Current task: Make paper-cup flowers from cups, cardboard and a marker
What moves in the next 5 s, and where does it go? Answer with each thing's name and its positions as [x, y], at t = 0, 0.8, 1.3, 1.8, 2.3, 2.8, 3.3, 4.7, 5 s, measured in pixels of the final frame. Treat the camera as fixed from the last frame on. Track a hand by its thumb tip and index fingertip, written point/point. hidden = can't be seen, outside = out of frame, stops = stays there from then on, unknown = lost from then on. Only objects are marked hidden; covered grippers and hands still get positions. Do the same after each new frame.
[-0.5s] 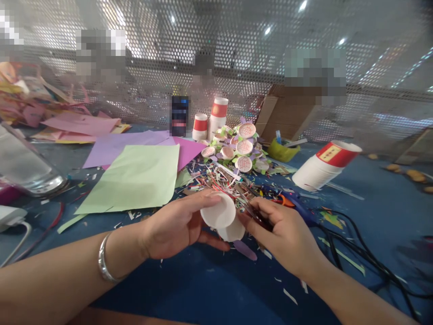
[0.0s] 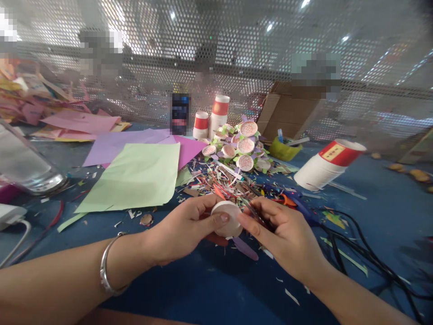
white paper cup bottom: [227, 218] [227, 216] [228, 218] [226, 213] [224, 211] [227, 209] [227, 209] [231, 214] [233, 220]
small dark metal scissors: [258, 216] [255, 215] [256, 214] [257, 215] [249, 223] [253, 224] [253, 224] [261, 211] [264, 213]
left hand: [237, 217]/[236, 221] [236, 224]/[235, 200] [238, 217]/[242, 199] [235, 209]/[235, 206] [236, 210]/[233, 212] [236, 220]/[238, 207] [232, 229]/[232, 202] [233, 232]/[239, 210] [232, 239]/[236, 221]
right hand: [240, 215]/[246, 224] [240, 216]/[243, 220] [240, 214]/[245, 221] [241, 214]/[244, 219] [231, 226]/[231, 226] [235, 225]/[237, 227] [235, 225]/[238, 228] [241, 212]/[243, 205] [245, 219]/[246, 212]

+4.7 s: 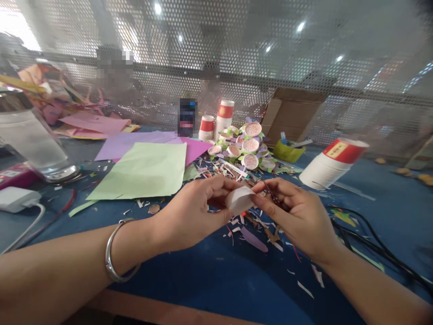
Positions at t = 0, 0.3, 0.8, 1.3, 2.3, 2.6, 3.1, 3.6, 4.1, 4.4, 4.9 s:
white paper cup bottom: [240, 200] [242, 204] [240, 210] [230, 192] [231, 198] [230, 199] stops
small dark metal scissors: [270, 196] [273, 196] [267, 202] [253, 197] [249, 210] [250, 212] [250, 213] [249, 215] [249, 215] [250, 217] [272, 209]
left hand: [243, 214]/[249, 194] [243, 220]/[246, 203] [247, 236]/[239, 198] [227, 206]/[238, 180] [219, 199]/[242, 188] [217, 205]/[242, 190] [219, 205]/[236, 188] [223, 210]/[235, 190] [223, 209]/[236, 189] [218, 206]/[237, 188] [235, 218]/[237, 202]
right hand: [250, 197]/[251, 193] [255, 201]/[255, 197] [253, 206]/[249, 197] [253, 203]/[241, 201] [247, 211]/[252, 230] [247, 213]/[253, 235] [248, 214]/[258, 234] [243, 220]/[249, 236] [241, 221]/[240, 233] [241, 222]/[246, 238] [251, 215]/[259, 218]

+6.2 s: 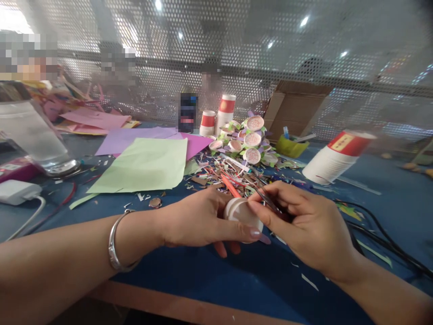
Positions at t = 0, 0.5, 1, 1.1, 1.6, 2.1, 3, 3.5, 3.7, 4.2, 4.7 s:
white paper cup bottom: [246, 218] [254, 215] [255, 211] [256, 211] [254, 210] [256, 204] [255, 208] [250, 202] [246, 195] [245, 193] [238, 194]
white paper cup bottom: [235, 212] [240, 208] [241, 208] [242, 208] [242, 208] [243, 200] hidden hidden hidden hidden hidden
small dark metal scissors: [271, 202] [281, 197] [279, 196] [279, 196] [278, 194] [280, 184] [282, 190] [287, 192] [286, 192] [286, 197] [275, 199]
left hand: [265, 237]/[255, 237] [246, 182]/[269, 224] [243, 188]/[269, 224] [243, 188]/[272, 227] [244, 187]/[265, 217] [244, 179]/[264, 198] [251, 183]/[275, 205] [258, 210]/[268, 184] [257, 208]/[270, 184] [240, 208]/[259, 182] [235, 202]/[248, 195]
right hand: [254, 205]/[252, 207] [257, 196]/[258, 198] [257, 193]/[258, 195] [257, 193]/[259, 196] [257, 191]/[257, 195] [258, 186]/[261, 193] [257, 186]/[259, 192] [260, 190]/[264, 190] [259, 193]/[263, 191] [257, 199]/[261, 188] [252, 204]/[258, 189]

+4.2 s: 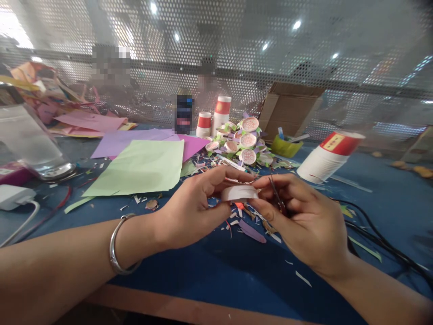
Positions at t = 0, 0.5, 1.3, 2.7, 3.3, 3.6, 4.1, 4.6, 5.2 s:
white paper cup bottom: [239, 193] [233, 194] [234, 207] [229, 210] [233, 204] [224, 196] [221, 191] [228, 202] [231, 207]
small dark metal scissors: [278, 197] [268, 198] [270, 207] [261, 206] [266, 196] [260, 188] [253, 191] [257, 198] [262, 189]
left hand: [234, 209]/[252, 182] [230, 202]/[242, 195] [243, 214]/[244, 208] [238, 213]/[240, 215] [243, 208]/[236, 204] [234, 197]/[229, 194] [233, 195]/[228, 194] [238, 207]/[232, 211] [247, 215]/[239, 212]
right hand: [251, 199]/[255, 188] [246, 204]/[252, 189] [251, 208]/[252, 209] [244, 207]/[245, 211] [245, 198]/[250, 196] [250, 192]/[248, 190] [240, 196]/[241, 193] [238, 200]/[243, 205] [243, 208]/[250, 207]

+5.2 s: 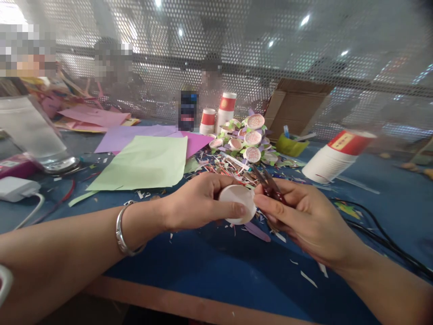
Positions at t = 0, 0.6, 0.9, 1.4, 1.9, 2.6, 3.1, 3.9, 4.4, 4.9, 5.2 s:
white paper cup bottom: [237, 204] [237, 214] [238, 214] [238, 194] [241, 197] [243, 201] [241, 202] [235, 212] [239, 213] [241, 215] [243, 214]
small dark metal scissors: [269, 187] [269, 190] [270, 193] [268, 191] [270, 197] [274, 200] [274, 199] [274, 206] [273, 203] stops
left hand: [254, 213]/[245, 210] [253, 228]/[240, 218] [252, 229]/[244, 224] [253, 201]/[248, 195] [256, 203]/[255, 199] [256, 207]/[253, 208] [254, 209]/[250, 209] [248, 220]/[245, 220] [250, 217]/[249, 212] [256, 217]/[249, 208] [261, 218]/[252, 209]
right hand: [249, 205]/[256, 205] [251, 215]/[259, 214] [253, 209]/[256, 209] [270, 184]/[257, 186] [253, 198]/[251, 196] [258, 203]/[258, 210] [257, 203]/[257, 211] [258, 210]/[257, 219] [261, 210]/[259, 217] [262, 211]/[261, 219] [263, 208]/[263, 221]

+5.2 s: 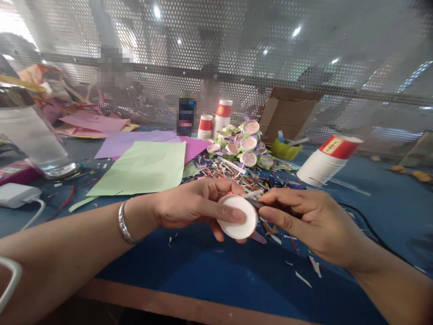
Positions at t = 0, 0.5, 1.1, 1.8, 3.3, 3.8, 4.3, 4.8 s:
white paper cup bottom: [238, 217] [234, 213] [231, 205] [240, 208] [233, 186] stops
small dark metal scissors: [265, 205] [275, 198] [272, 194] [268, 192] [255, 205] stops
left hand: [254, 220]/[246, 211] [254, 210]/[247, 214] [242, 222]/[233, 220] [248, 228]/[254, 196] [237, 205]/[241, 175] [226, 199]/[242, 173] [222, 198]/[240, 175] [220, 197]/[242, 175]
right hand: [257, 210]/[258, 223] [252, 206]/[260, 209] [250, 195]/[252, 201] [252, 197]/[252, 202] [247, 210]/[257, 225] [248, 206]/[265, 228] [247, 206]/[270, 229] [245, 211]/[264, 230]

